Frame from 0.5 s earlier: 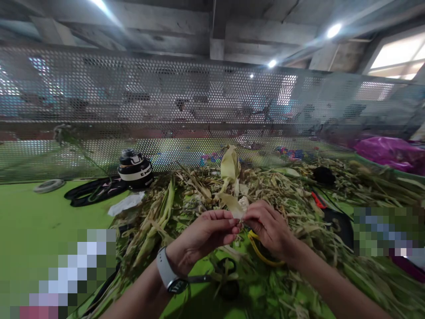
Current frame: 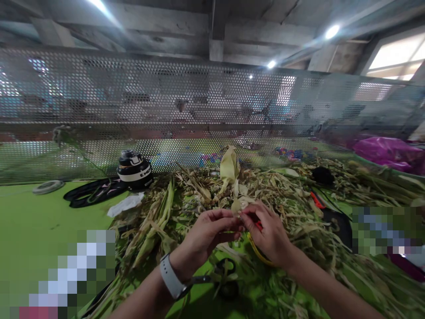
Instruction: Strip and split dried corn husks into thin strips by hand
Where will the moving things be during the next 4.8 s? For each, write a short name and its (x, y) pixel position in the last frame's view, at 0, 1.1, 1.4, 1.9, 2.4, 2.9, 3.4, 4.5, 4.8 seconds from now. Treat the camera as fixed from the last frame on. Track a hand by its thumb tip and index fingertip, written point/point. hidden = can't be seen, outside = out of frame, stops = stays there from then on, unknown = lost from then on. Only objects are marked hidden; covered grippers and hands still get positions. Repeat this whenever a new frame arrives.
pale corn husk strip: (237, 207) (229, 216) (230, 206) (243, 206) (233, 206) (228, 217) (242, 206) (227, 214) (242, 218)

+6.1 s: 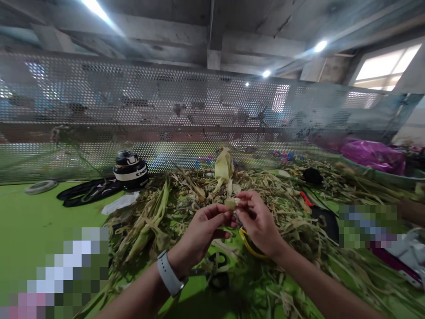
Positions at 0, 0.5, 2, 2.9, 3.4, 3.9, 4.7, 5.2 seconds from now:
pale corn husk strip: (230, 205) (229, 217) (233, 226) (232, 222) (237, 224) (230, 221) (235, 230) (232, 224)
left hand: (233, 214)/(230, 213) (230, 227)/(228, 228) (241, 239)/(238, 241) (236, 236)/(235, 237) (243, 241)/(240, 244) (234, 235)/(231, 235) (243, 240)/(242, 245) (236, 238)/(235, 242)
right hand: (238, 209)/(236, 199) (241, 235)/(235, 230) (244, 234)/(241, 219) (245, 236)/(242, 236) (244, 236)/(244, 222) (243, 237)/(239, 234) (245, 236)/(239, 228) (240, 239)/(238, 240)

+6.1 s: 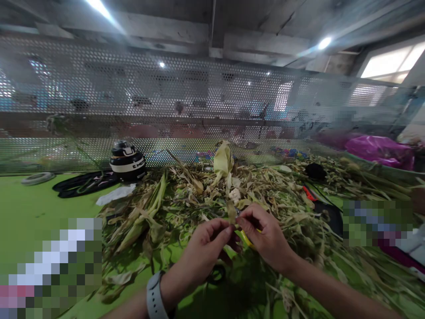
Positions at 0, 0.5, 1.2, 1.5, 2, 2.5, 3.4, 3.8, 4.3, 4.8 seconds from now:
pale corn husk strip: (232, 214) (228, 212) (233, 215) (231, 213) (229, 215) (233, 218) (233, 224) (231, 223) (230, 219) (233, 222)
left hand: (241, 229)/(241, 235) (232, 224)/(233, 229) (239, 228)/(240, 235) (239, 226)/(239, 235) (235, 226)/(234, 230) (240, 230)/(241, 234) (241, 231)/(239, 239) (235, 228)/(236, 229) (233, 226)/(232, 229) (237, 230)/(240, 230)
right hand: (239, 220)/(240, 225) (240, 226)/(236, 223) (240, 226)/(239, 227) (241, 227)/(238, 223) (239, 229)/(236, 227) (238, 225)/(241, 228) stops

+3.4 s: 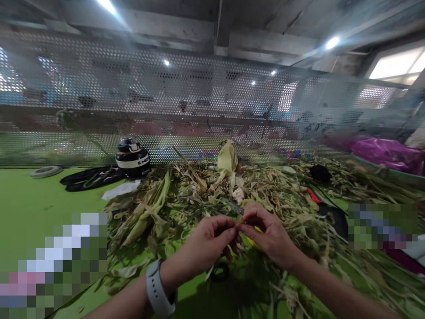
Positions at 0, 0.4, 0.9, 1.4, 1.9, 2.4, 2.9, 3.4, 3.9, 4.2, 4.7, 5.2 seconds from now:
left hand: (246, 230)/(244, 238) (241, 226)/(242, 228) (238, 224)/(237, 228) (243, 229)/(245, 229) (240, 223)/(239, 229) (241, 225)/(243, 231) (244, 232)/(248, 232) (242, 224)/(243, 233) (239, 225)/(240, 230) (240, 227)/(239, 229) (247, 230)/(248, 236) (243, 224)/(243, 236)

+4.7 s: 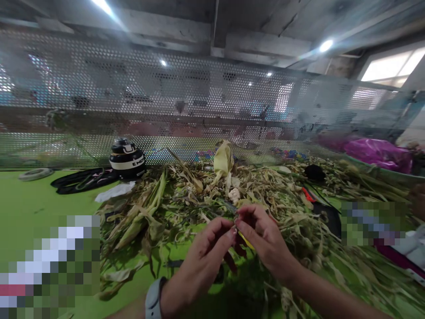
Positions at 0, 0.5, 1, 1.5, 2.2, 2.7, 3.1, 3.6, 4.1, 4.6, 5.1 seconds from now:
pale corn husk strip: (236, 226) (233, 226) (235, 224) (236, 226) (232, 221) (236, 218) (232, 224) (225, 240) (228, 235) (228, 238) (227, 240)
small tied corn husk bundle: hidden hidden hidden hidden (209, 265) (208, 258) (207, 258) (210, 248) (217, 238) stops
left hand: (241, 231)/(242, 236) (237, 224)/(237, 237) (236, 225)/(239, 231) (236, 234)/(240, 243) (231, 222)/(230, 239) (214, 275)/(216, 262) (215, 270)/(205, 251) (225, 257)/(224, 249) (232, 248)/(232, 247) (228, 247)/(233, 244) (227, 247)/(230, 244)
right hand: (239, 222)/(238, 218) (241, 229)/(235, 227) (241, 227)/(239, 228) (238, 223)/(238, 226) (239, 227)/(236, 226) (236, 219)/(238, 225) (233, 226)/(233, 228) (230, 243)/(225, 241) (235, 241)/(229, 239) (239, 256)/(227, 246) (238, 249)/(228, 241)

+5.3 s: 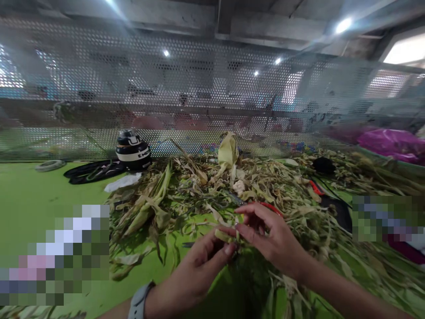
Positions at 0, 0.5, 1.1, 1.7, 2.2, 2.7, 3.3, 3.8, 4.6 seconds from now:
small tied corn husk bundle: (227, 237) (225, 231) (231, 236) (228, 229) (227, 230) (225, 228) (229, 228) stops
left hand: (237, 247)/(241, 239) (237, 241)/(228, 224) (231, 238)/(229, 238) (231, 240)/(229, 237) (233, 240)/(230, 237) (232, 239)/(232, 236) (232, 233)/(232, 232) (234, 238)/(235, 250) (230, 237)/(233, 247)
right hand: (242, 227)/(238, 217) (240, 242)/(235, 242) (247, 266)/(230, 256) (247, 267)/(231, 257) (243, 263)/(228, 256) (237, 279)/(219, 262) (235, 236)/(235, 236) (231, 238)/(221, 235) (234, 238)/(231, 241)

